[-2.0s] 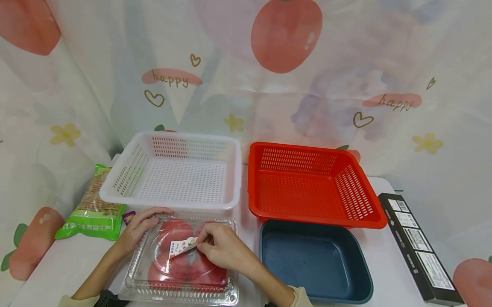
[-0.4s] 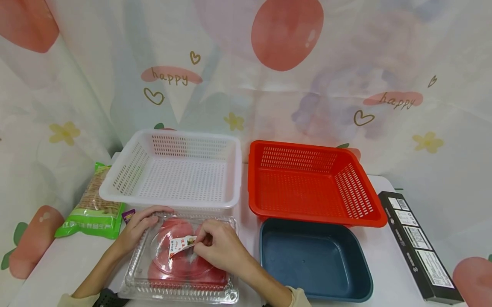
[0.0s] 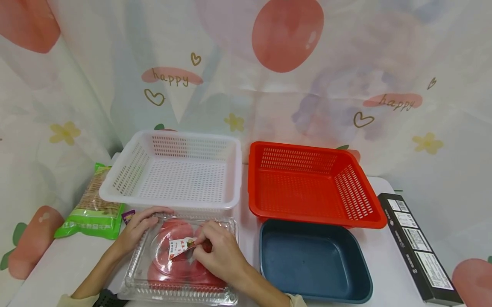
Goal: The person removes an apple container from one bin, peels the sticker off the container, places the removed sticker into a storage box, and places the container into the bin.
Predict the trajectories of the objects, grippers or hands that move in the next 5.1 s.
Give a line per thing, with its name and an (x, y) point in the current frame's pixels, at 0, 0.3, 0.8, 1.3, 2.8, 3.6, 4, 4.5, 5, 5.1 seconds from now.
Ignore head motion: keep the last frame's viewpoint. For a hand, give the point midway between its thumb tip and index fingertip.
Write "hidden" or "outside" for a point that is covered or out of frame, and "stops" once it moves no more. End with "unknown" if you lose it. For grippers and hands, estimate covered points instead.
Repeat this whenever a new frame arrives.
white fruit label sticker: (181, 246) (182, 246) (185, 241) (181, 234) (295, 246) (296, 258) stops
right hand: (209, 246) (209, 245) (211, 243) (209, 238) (311, 246) (311, 259) (311, 260) stops

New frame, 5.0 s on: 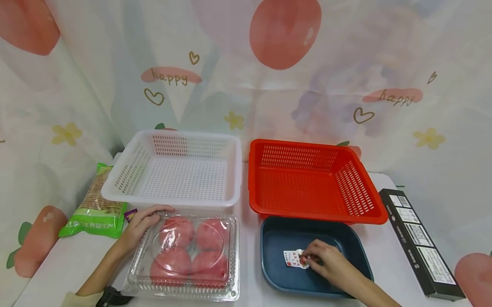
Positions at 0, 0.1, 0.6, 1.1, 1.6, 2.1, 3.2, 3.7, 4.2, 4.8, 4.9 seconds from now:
left hand: (176, 212) (175, 212) (176, 212) (175, 211) (175, 211) (175, 212) (165, 216) (160, 221) (157, 221) (149, 218) (150, 214)
right hand: (311, 260) (312, 260) (311, 261) (293, 244) (239, 241) (233, 233) (235, 228) (235, 229) (240, 227) (245, 212) (246, 207)

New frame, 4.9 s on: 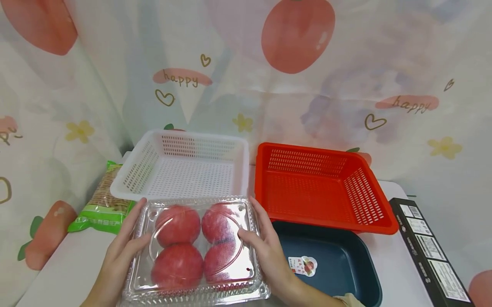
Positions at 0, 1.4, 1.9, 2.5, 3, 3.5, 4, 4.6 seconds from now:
clear plastic container of apples: (197, 248) (195, 181) (191, 168) (192, 164) (192, 166) (192, 171) (192, 172) hidden
left hand: (157, 214) (160, 157) (162, 143) (170, 144) (172, 145) (174, 150) (176, 149) unknown
right hand: (252, 210) (249, 155) (243, 144) (238, 144) (235, 147) (233, 151) (231, 153) unknown

